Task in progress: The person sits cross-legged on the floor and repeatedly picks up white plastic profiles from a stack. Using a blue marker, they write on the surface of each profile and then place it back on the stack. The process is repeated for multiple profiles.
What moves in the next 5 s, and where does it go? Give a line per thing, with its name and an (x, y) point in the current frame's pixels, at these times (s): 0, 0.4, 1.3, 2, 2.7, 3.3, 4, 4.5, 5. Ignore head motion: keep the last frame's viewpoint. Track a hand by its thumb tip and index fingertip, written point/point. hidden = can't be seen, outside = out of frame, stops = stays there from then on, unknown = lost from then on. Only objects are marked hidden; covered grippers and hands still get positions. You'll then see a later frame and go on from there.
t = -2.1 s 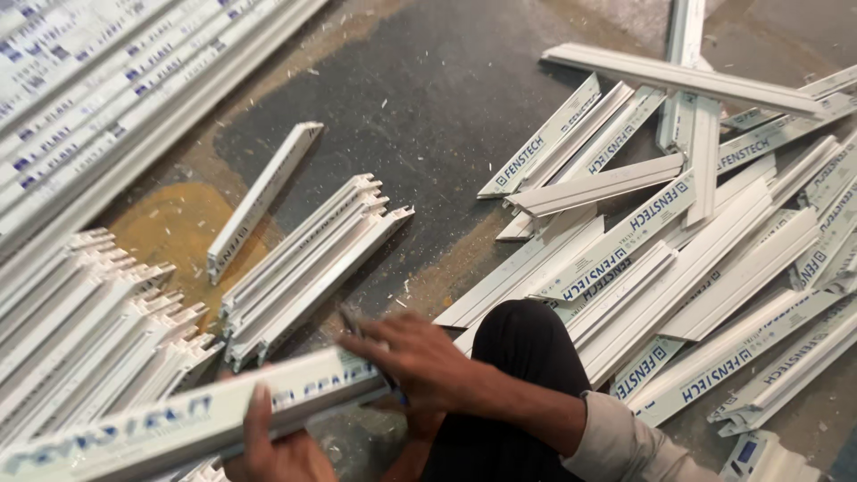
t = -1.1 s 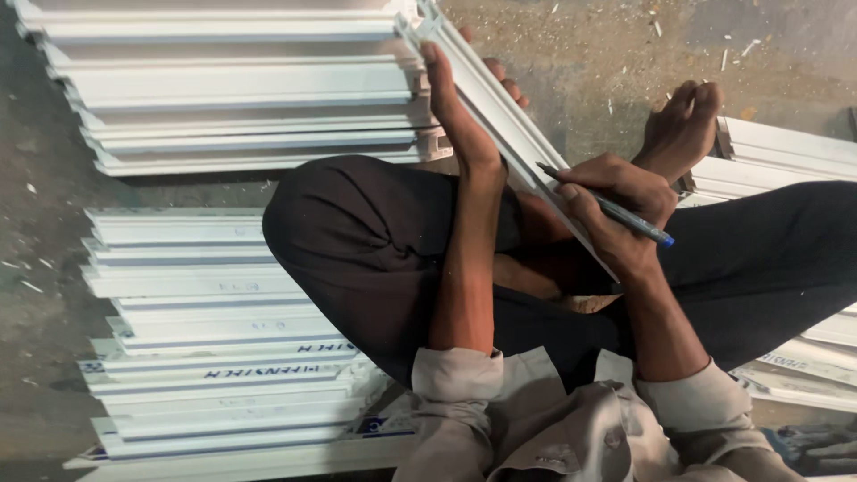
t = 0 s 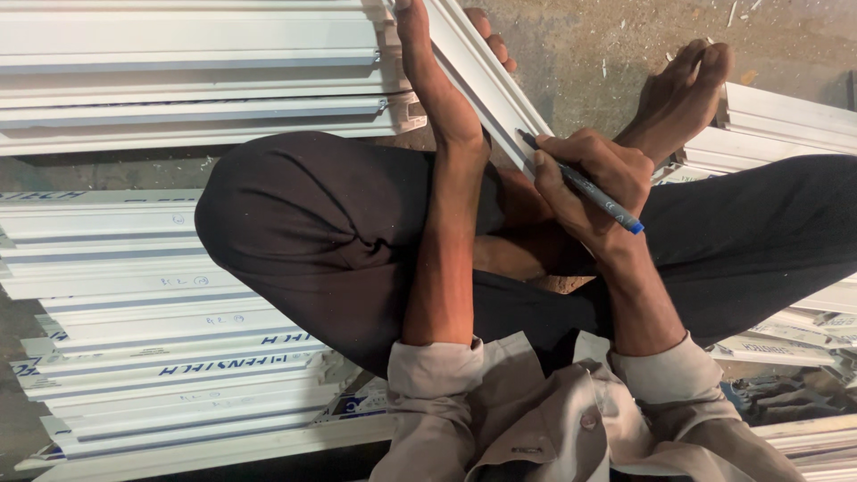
blue marker pen: (581, 182) (582, 183) (584, 176) (596, 195) (615, 203) (611, 201) (656, 204) (591, 227) (563, 228)
white plastic profile: (487, 100) (488, 103) (491, 99) (495, 100) (508, 112) (504, 114) (516, 120) (482, 130) (462, 115)
left hand: (400, 19)/(470, 18) (404, 18)/(477, 24) (405, 7)/(478, 28) (406, 18)/(476, 26) (402, 21)/(478, 31) (403, 30)/(477, 34) (401, 30)/(466, 19) (434, 35)/(464, 30) (369, 31)/(452, 33)
right hand: (540, 156)/(545, 145) (542, 154)/(547, 149) (545, 153)/(547, 145) (549, 165)/(560, 168) (567, 169)/(573, 164) (560, 177)/(567, 174) (603, 172)/(605, 177) (569, 202)/(577, 164) (542, 196)/(554, 201)

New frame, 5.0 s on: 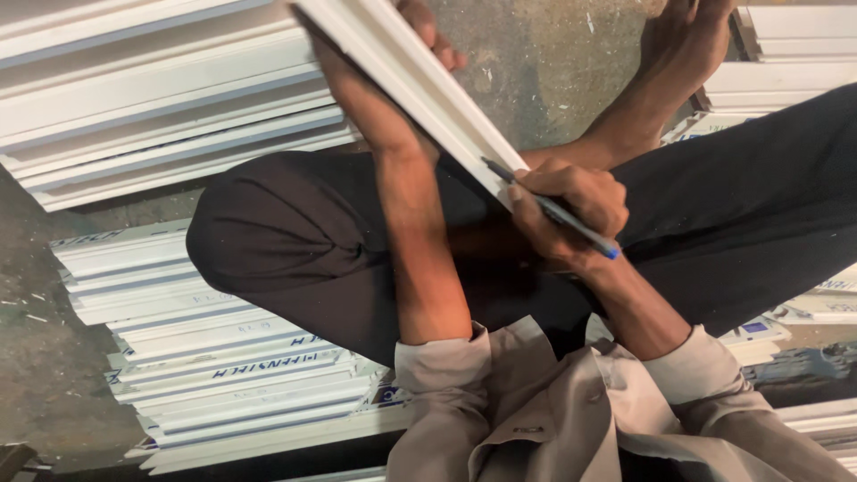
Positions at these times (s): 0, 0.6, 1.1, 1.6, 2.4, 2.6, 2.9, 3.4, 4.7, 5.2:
blue marker pen: (552, 208) (536, 196) (534, 195) (539, 196) (555, 211) (553, 210) (551, 209) (555, 204) (556, 211) (735, 142)
white plastic profile: (428, 107) (433, 95) (431, 98) (432, 96) (442, 104) (442, 109) (443, 109) (445, 110) (444, 111) (490, 96)
left hand: (324, 41)/(406, 24) (312, 32)/(405, 19) (310, 35)/(409, 25) (312, 33)/(409, 23) (320, 30)/(412, 30) (326, 29)/(413, 40) (330, 29)/(416, 45) (328, 21)/(414, 41) (327, 31)/(416, 40) (433, 59)/(469, 38)
right hand: (526, 177)/(538, 181) (505, 169)/(515, 172) (502, 167)/(515, 172) (508, 166)/(521, 177) (524, 184)/(533, 177) (521, 181)/(529, 180) (518, 182)/(525, 181) (525, 175)/(534, 177) (525, 187)/(531, 184) (723, 102)/(706, 111)

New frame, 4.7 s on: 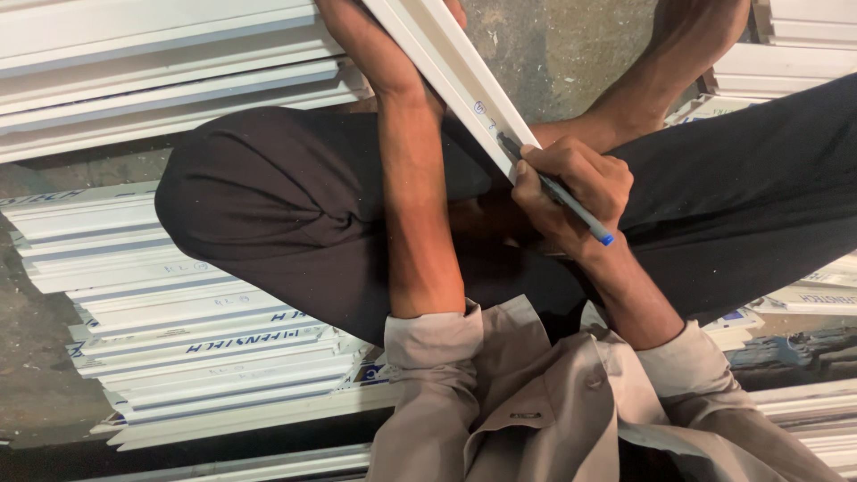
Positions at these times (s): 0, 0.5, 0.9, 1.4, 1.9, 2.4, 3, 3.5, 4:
blue marker pen: (557, 189) (747, 122) outside outside outside outside (682, 189) (640, 189) (647, 134)
white plastic profile: (449, 72) (498, 58) outside outside outside outside hidden hidden hidden
white plastic profile: hidden hidden hidden outside outside outside (551, 83) (528, 46) (533, 49)
left hand: outside (438, 14)/outside outside outside outside outside outside outside outside
right hand: (526, 161)/(534, 159) (740, 79)/(720, 88) outside outside outside outside (640, 169)/(671, 148) (592, 140)/(601, 108) (583, 88)/(596, 82)

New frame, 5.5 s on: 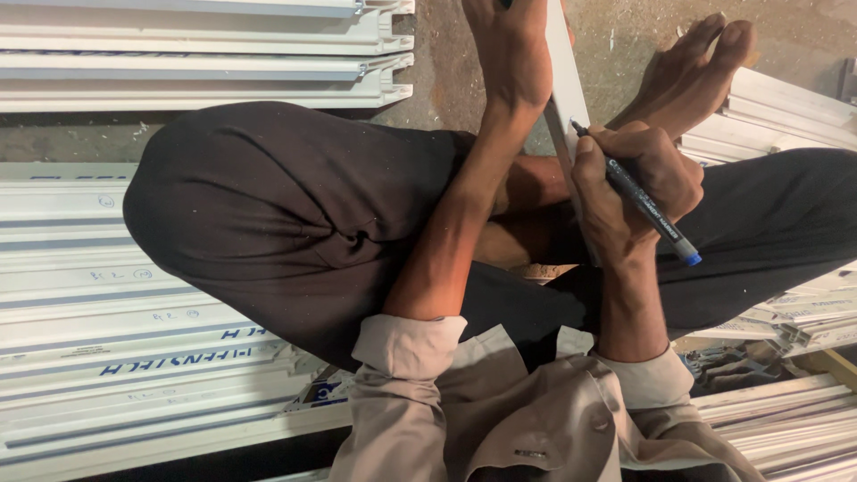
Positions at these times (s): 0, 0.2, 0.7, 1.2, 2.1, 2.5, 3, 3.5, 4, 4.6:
blue marker pen: (636, 194) (642, 196) (639, 189) (652, 214) (656, 211) (647, 220) (649, 221) (647, 216) (662, 210) (607, 156)
white plastic profile: (566, 104) (569, 105) (566, 104) (573, 106) (569, 109) (567, 109) (564, 113) (568, 110) (564, 107) (537, 87)
left hand: outside/(549, 17) outside/(549, 15) outside/(547, 8) outside/(551, 12) outside/(553, 1) outside outside/(553, 9) outside/(556, 4) outside outside
right hand: (591, 132)/(607, 150) (594, 136)/(608, 153) (596, 131)/(608, 149) (609, 153)/(617, 162) (609, 161)/(619, 161) (602, 169)/(613, 177) (605, 169)/(615, 180) (603, 166)/(613, 175) (629, 159)/(628, 142) (570, 110)/(575, 108)

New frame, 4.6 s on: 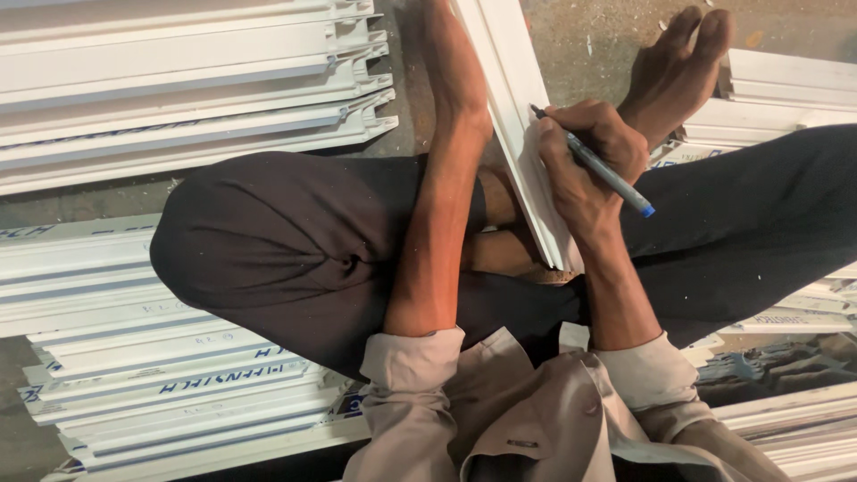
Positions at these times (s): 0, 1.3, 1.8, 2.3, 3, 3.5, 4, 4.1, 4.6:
blue marker pen: (593, 161) (593, 165) (606, 181) (603, 177) (605, 189) (613, 185) (633, 183) (654, 174) outside
white plastic profile: (517, 102) (520, 108) (522, 111) (519, 108) (515, 106) (518, 107) (521, 107) (521, 109) outside
right hand: (550, 120)/(555, 118) (549, 124)/(555, 126) (561, 143)/(568, 146) (561, 134)/(567, 138) (561, 152)/(565, 153) (568, 146)/(572, 150) (595, 139)/(593, 149) (622, 132)/(616, 136) outside

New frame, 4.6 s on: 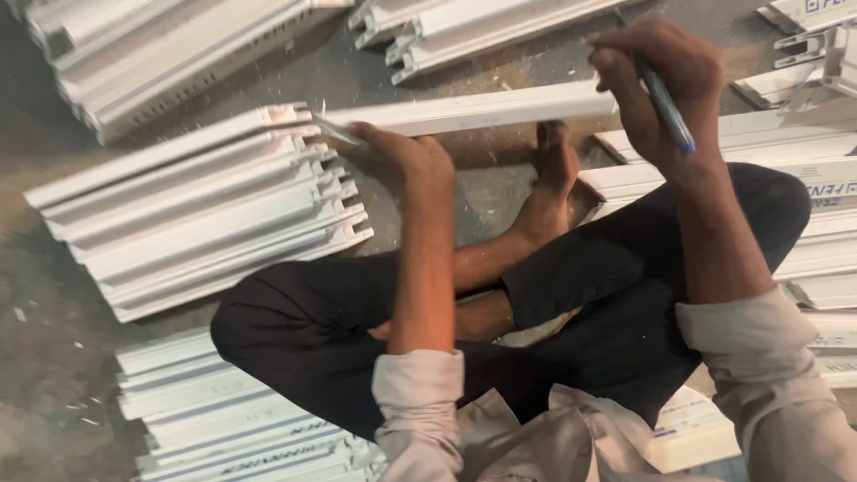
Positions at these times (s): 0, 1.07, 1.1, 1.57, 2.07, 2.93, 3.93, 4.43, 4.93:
blue marker pen: (656, 86) (761, 62) (762, 63) (716, 39) (734, 42) (748, 55) (454, 156) (233, 135) (297, 96)
white plastic profile: (475, 110) (517, 53) (519, 52) (519, 57) (520, 41) (457, 39) outside stops
left hand: (395, 115)/(367, 123) (491, 58)/(489, 65) (493, 59)/(488, 63) (501, 38)/(499, 50) outside/(503, 19) outside/(494, 5) (142, 227)/(141, 216) (92, 298)/(106, 281) (149, 220)/(151, 216)
right hand: (610, 54)/(602, 56) outside/(715, 6) outside/(714, 7) outside/(679, 9) outside/(686, 8) (710, 8)/(682, 26) (414, 165)/(403, 130) (214, 163)/(190, 127) (265, 113)/(271, 100)

